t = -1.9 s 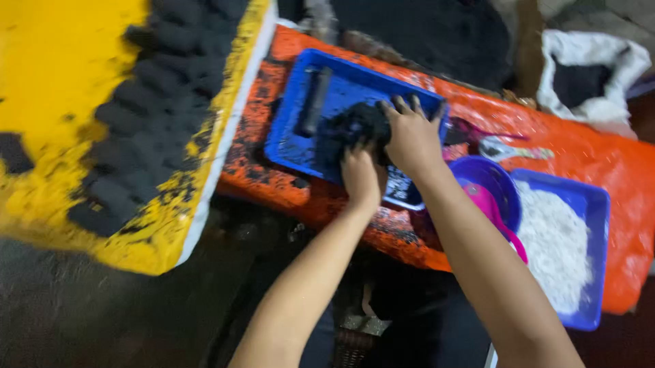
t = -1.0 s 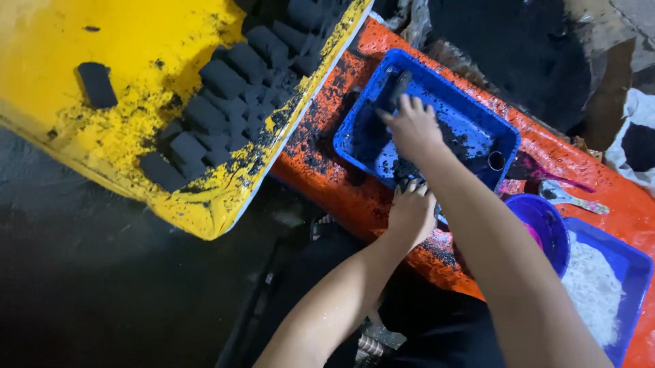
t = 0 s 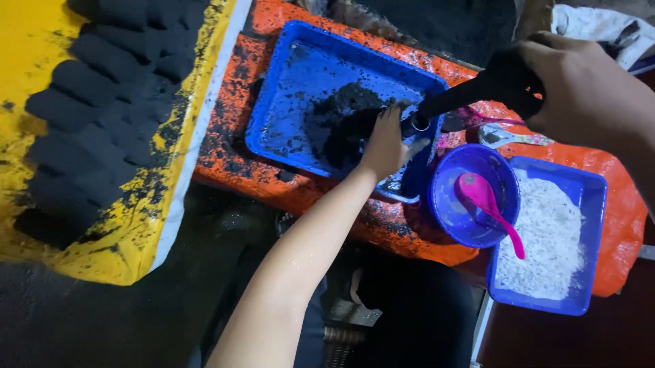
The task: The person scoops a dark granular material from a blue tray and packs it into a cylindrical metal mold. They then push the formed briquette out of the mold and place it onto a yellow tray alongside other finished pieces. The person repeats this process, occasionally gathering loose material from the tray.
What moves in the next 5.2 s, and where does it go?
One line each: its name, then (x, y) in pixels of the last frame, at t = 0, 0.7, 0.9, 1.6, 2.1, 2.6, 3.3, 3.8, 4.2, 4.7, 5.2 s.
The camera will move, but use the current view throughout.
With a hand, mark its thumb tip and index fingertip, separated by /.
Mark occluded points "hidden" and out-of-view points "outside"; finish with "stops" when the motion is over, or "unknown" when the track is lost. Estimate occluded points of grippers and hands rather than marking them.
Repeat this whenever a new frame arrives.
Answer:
black plunger rod: (473, 93) (444, 127) (441, 126) (414, 138) (413, 138) (413, 140) (414, 137) (441, 122) (450, 128) (441, 131) (441, 129)
cylindrical metal mold: (416, 125) (411, 147) (410, 147) (409, 149) (409, 146) (397, 148) (406, 146) (428, 146) hidden hidden hidden
left hand: (428, 142)/(401, 103) (422, 150)/(414, 152) (423, 149)/(414, 150) (422, 152)/(423, 143) (425, 146)/(422, 146) (409, 156)/(410, 149) (415, 153)/(416, 144) (425, 147)/(414, 150) (415, 155)/(417, 148) (416, 160)/(419, 154) (412, 162)/(416, 156)
right hand: (528, 106)/(521, 74) (508, 149)/(475, 105) (498, 146)/(461, 91) (444, 145)/(443, 133) (431, 122)/(440, 134) (428, 124)/(432, 139) (428, 122)/(433, 134) (445, 131)/(455, 107) (448, 114)/(451, 115) (441, 113)/(439, 128) (436, 114)/(438, 126)

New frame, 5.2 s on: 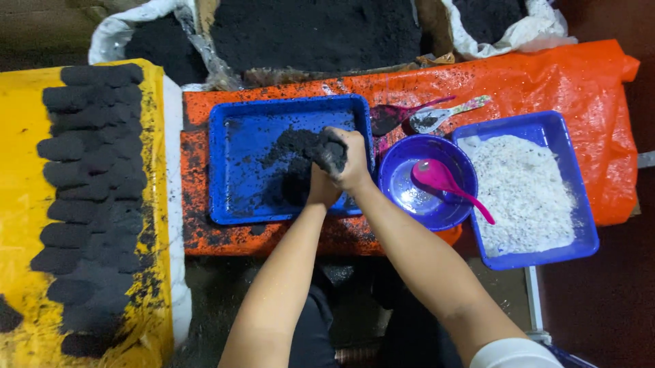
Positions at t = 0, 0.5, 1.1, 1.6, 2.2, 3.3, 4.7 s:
left hand: (350, 178)/(350, 172) (345, 176)/(345, 172) (341, 175)/(340, 169) (343, 170)/(340, 166) (353, 170)/(350, 167) (367, 184)/(365, 181) (350, 157)/(339, 147)
right hand: (312, 150)/(323, 157) (322, 136)/(329, 141) (321, 130)/(326, 135) (315, 137)/(320, 145) (318, 140)/(322, 150) (315, 144)/(325, 154) (331, 140)/(333, 151)

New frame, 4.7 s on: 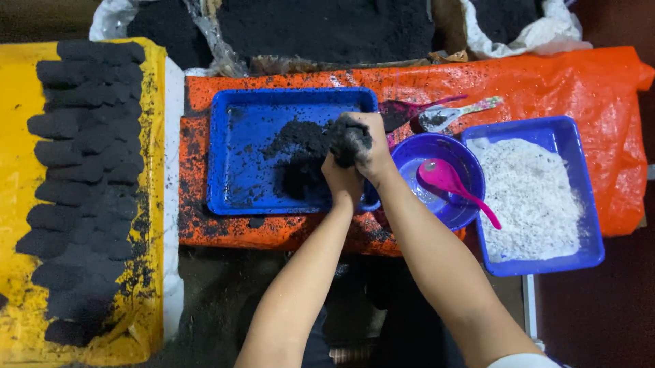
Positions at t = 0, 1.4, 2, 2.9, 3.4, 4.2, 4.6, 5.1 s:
black plunger rod: (348, 143) (351, 161) (341, 169) (366, 143) (369, 143) (336, 135) (325, 161) (313, 173)
cylindrical metal mold: hidden (344, 173) (344, 176) (353, 159) (342, 163) (321, 169) (322, 173) (322, 185)
left hand: (357, 152)/(346, 141) (360, 167)/(350, 152) (342, 154)/(348, 157) (357, 156)/(350, 150) (374, 159)/(371, 144) (336, 170)/(334, 163) (337, 177)/(329, 174) (341, 182)/(329, 187)
right hand: (340, 132)/(341, 144) (368, 160)/(350, 136) (349, 159)/(352, 146) (367, 125)/(378, 116) (377, 130)/(376, 123) (339, 119)/(353, 104) (330, 146)/(339, 127) (318, 165)/(322, 159)

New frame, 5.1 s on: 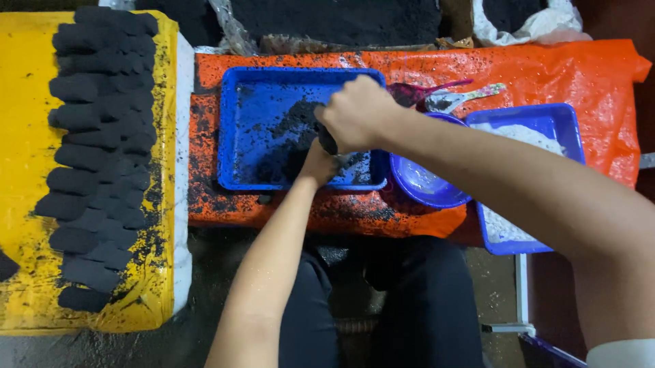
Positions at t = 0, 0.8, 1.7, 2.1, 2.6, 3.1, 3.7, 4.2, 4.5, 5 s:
black plunger rod: (327, 139) (331, 139) (327, 143) (325, 135) (323, 136) (320, 136) (328, 150) (324, 137) (322, 128) (321, 125)
left hand: (350, 154)/(338, 159) (352, 143)/(347, 143) (346, 140)/(334, 137) (339, 133)/(332, 135) (343, 141)/(335, 138) (343, 140)/(334, 133) (348, 158)/(332, 140) (351, 149)/(337, 132) stops
right hand: (333, 130)/(336, 126) (326, 114)/(336, 107) (328, 133)/(324, 112) (329, 132)/(331, 114) (327, 123)/(330, 110) (326, 129)/(324, 117) (328, 134)/(325, 115) (325, 137)/(322, 112) (330, 135)/(327, 109) (332, 129)/(333, 116)

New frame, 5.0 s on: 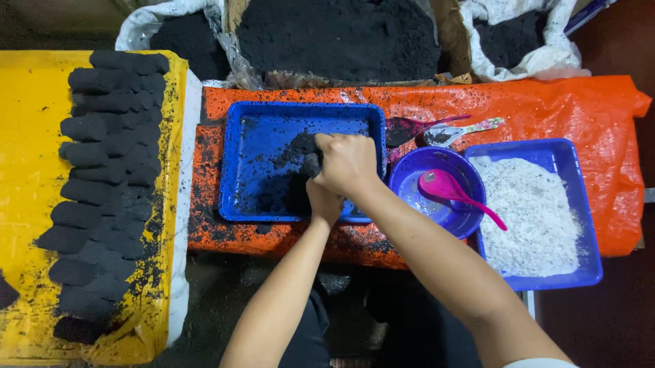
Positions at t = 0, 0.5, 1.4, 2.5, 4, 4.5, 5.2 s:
black plunger rod: (316, 166) (320, 178) (326, 174) (331, 183) (227, 284) outside outside
cylindrical metal mold: hidden hidden hidden (326, 179) (107, 345) outside outside
left hand: (346, 184)/(336, 169) (322, 170)/(313, 157) (348, 181)/(341, 170) (336, 185)/(333, 176) (100, 329)/(119, 328) outside outside
right hand: (326, 169)/(328, 156) (326, 176)/(317, 159) (331, 173)/(323, 154) (328, 165)/(337, 145) (248, 323)/(253, 296) outside outside

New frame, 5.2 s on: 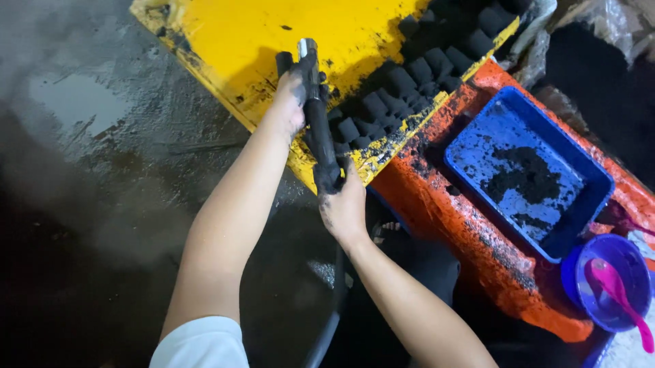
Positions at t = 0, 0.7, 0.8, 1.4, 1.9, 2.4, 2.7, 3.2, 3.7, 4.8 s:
black plunger rod: (321, 141) (330, 127) (330, 124) (328, 126) (329, 125) (335, 117) (330, 116) (326, 112) (324, 101) (492, 176)
cylindrical metal mold: (308, 67) (317, 64) (316, 63) (320, 63) (321, 56) (324, 65) (322, 68) (316, 66) (314, 71) (470, 186)
left hand: (313, 53)/(316, 65) (327, 53)/(330, 66) (326, 53)/(327, 65) (330, 54)/(331, 65) (327, 48)/(328, 56) (333, 56)/(335, 76) (334, 60)/(333, 80) (327, 52)/(333, 72) (327, 65)/(329, 79) (504, 174)/(505, 149)
right hand: (318, 169)/(328, 158) (323, 151)/(326, 142) (325, 156)/(327, 147) (328, 177)/(333, 159) (322, 148)/(323, 144) (330, 136)/(339, 138) (326, 135)/(331, 137) (321, 125)/(322, 130) (324, 109)/(324, 112) (474, 203)/(492, 193)

